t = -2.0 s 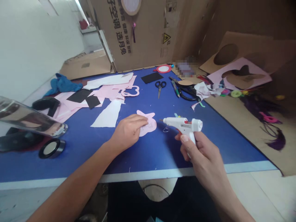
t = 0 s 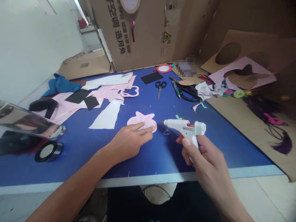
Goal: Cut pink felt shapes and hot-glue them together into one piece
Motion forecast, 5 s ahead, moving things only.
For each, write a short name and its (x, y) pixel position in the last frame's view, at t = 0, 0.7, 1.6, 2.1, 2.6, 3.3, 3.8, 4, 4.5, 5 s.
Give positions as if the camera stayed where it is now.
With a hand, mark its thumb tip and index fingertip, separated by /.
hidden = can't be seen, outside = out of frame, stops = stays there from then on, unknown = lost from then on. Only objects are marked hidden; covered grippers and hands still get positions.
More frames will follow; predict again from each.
white hot glue gun: (187, 129) (188, 131) (189, 129) (189, 128) (181, 110) (182, 120) (183, 121) (184, 121) (182, 126) (183, 126)
left hand: (137, 136)/(150, 138) (127, 122)/(139, 119) (129, 136)/(138, 129) (133, 142)/(140, 133) (133, 125)/(144, 122) (143, 126)/(147, 127) (145, 126)/(146, 129) stops
right hand: (184, 137)/(178, 142) (184, 138)/(180, 142) (186, 138)/(179, 140) (187, 137)/(180, 140) (176, 118)/(175, 124) (177, 127)/(175, 130) (178, 127)/(176, 131) (179, 128)/(176, 131) (179, 133)/(176, 138) (180, 133)/(176, 137)

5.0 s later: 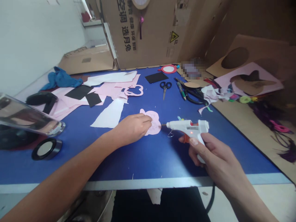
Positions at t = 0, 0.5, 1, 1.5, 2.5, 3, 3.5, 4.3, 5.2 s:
right hand: (189, 136)/(182, 140) (189, 136)/(182, 139) (189, 138)/(184, 141) (190, 138)/(183, 139) (191, 138)/(186, 144) (191, 138)/(187, 144) (191, 138)/(190, 148) (191, 139)/(186, 143) (191, 138)/(185, 140)

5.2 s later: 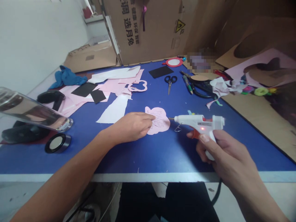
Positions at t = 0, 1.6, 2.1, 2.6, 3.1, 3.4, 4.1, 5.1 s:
white hot glue gun: (202, 125) (201, 125) (189, 126) (185, 122) (177, 128) stops
layered pink felt shape: (157, 120) hidden (151, 113) (150, 108) (149, 107) (149, 108) (146, 107) (147, 108)
right hand: (198, 132)/(191, 136) (198, 132)/(197, 141) (187, 131)/(184, 131) (181, 127)/(191, 115) (194, 126)/(197, 114) (166, 113)/(159, 113) (150, 113)/(153, 117) (152, 85)/(150, 93)

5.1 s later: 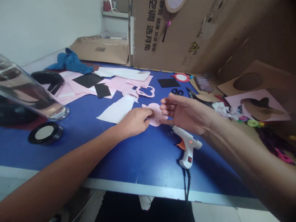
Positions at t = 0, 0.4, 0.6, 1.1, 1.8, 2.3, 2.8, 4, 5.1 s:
white hot glue gun: (187, 141) (187, 141) (187, 141) (187, 141) (187, 141) (187, 141) (187, 141) (220, 136) (174, 129)
right hand: (167, 94)/(164, 101) (164, 97)/(160, 105) (164, 98)/(160, 105) (164, 99)/(160, 104) (157, 119)/(157, 121) (170, 116)/(159, 119) (185, 130)/(188, 125) (220, 142)/(196, 137) (169, 137)/(169, 133)

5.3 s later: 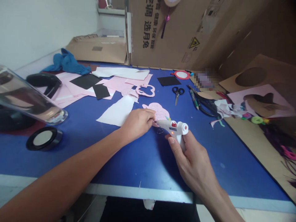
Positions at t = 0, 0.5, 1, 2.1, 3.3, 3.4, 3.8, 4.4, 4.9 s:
white hot glue gun: (175, 129) (172, 128) (174, 128) (176, 129) (205, 132) (205, 132) (207, 132) (210, 131) (213, 132)
left hand: (150, 120)/(154, 125) (150, 120)/(155, 125) (149, 119)/(155, 125) (149, 119)/(155, 122) (146, 122)/(154, 123) (147, 122)/(153, 123) (147, 127)/(150, 126) (156, 134)/(158, 124) (159, 135)/(161, 121)
right hand: (169, 138)/(169, 133) (169, 137)/(168, 133) (170, 137)/(169, 134) (172, 137)/(171, 132) (198, 141)/(192, 138) (198, 141)/(191, 138) (198, 140)/(190, 140) (200, 139)/(191, 140) (201, 138)/(191, 139)

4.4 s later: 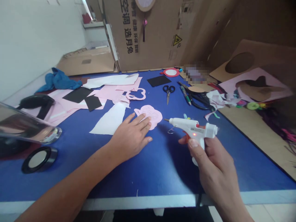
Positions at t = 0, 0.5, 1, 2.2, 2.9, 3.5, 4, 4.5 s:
white hot glue gun: (195, 131) (195, 131) (203, 129) (175, 100) (178, 98) (177, 100) stops
layered pink felt shape: (148, 117) (148, 117) (148, 117) (144, 122) (146, 121) (145, 117) stops
left hand: (151, 137)/(152, 126) (154, 139)/(155, 123) (137, 114)/(138, 101) (131, 123)/(144, 120) (133, 125)/(147, 120) (144, 136)/(147, 125) (130, 122)/(144, 119) (130, 123)/(145, 120)
right hand: (190, 139)/(184, 140) (190, 138)/(184, 139) (196, 135)/(188, 133) (171, 103)/(165, 111) (174, 101)/(168, 108) (173, 103)/(168, 111) stops

